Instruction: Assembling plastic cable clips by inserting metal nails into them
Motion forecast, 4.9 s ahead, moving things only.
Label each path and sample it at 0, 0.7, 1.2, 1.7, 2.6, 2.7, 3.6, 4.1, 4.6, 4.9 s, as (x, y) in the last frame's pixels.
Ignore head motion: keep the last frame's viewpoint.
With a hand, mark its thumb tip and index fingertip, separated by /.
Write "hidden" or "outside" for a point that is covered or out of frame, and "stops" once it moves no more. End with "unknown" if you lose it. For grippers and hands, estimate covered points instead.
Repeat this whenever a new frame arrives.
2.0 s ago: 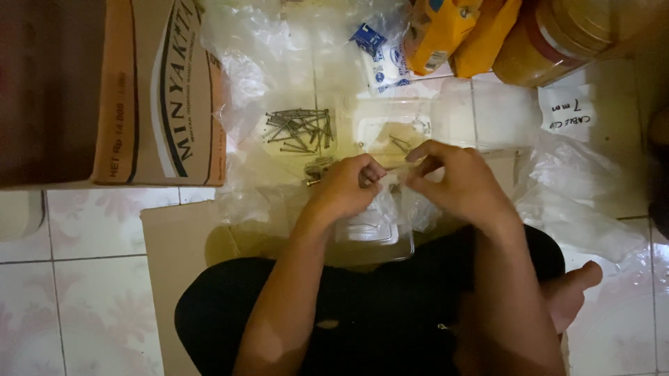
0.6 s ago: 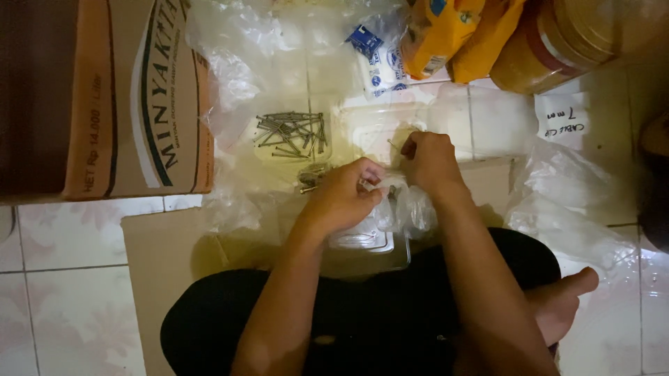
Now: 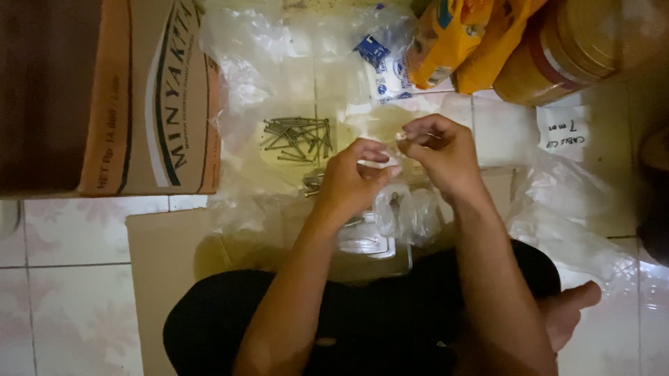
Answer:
small white plastic cable clip: (400, 136) (402, 125) (411, 133) (407, 160) (406, 161) (406, 163) (403, 193) hidden hidden hidden
small white plastic cable clip: hidden (380, 150) (395, 161) (397, 162) (392, 169) (394, 171) (379, 176) (391, 172) (398, 174) (403, 177)
thin metal nail: hidden hidden (416, 148) (443, 153) (444, 152) (447, 152) hidden hidden hidden hidden
left hand: (394, 171)/(382, 147) (387, 158)/(384, 138) (397, 157)/(401, 160) (396, 165)/(391, 156) (396, 182)/(388, 166) (395, 184)/(389, 171) (376, 183)/(384, 168) (387, 179)/(389, 166) (392, 177)/(392, 173) (395, 186)/(393, 186)
right hand: (398, 148)/(404, 130) (404, 139)/(403, 121) (415, 121)/(410, 134) (410, 161)/(414, 153) (403, 167)/(408, 154) (406, 168)/(412, 154) (403, 204)/(396, 191) (400, 184)/(394, 168) (422, 147)/(412, 162) (414, 155)/(413, 174)

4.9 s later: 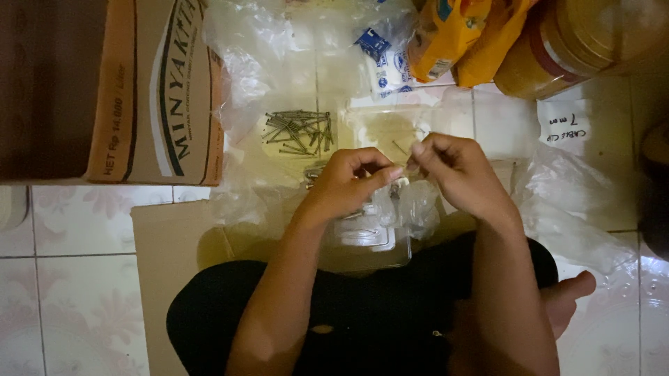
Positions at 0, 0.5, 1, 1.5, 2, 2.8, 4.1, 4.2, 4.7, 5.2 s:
thin metal nail: hidden hidden hidden hidden hidden hidden (390, 143) (390, 144) (390, 147) (391, 161)
left hand: (394, 177)/(393, 177) (393, 175)/(390, 176) (397, 195)/(391, 190) (396, 190)/(392, 181) (395, 187)/(390, 172) (392, 188)/(389, 172) (386, 153)/(381, 147) (383, 148)/(387, 148) (394, 161)/(394, 162) (403, 184)/(382, 162)
right hand: (414, 146)/(412, 166) (401, 167)/(400, 162) (432, 132)/(437, 134) (424, 158)/(418, 143) (416, 149)/(415, 147) (412, 150)/(411, 147) (385, 138)/(388, 120) (386, 139)/(388, 120) (394, 145)/(394, 127) (404, 161)/(404, 142)

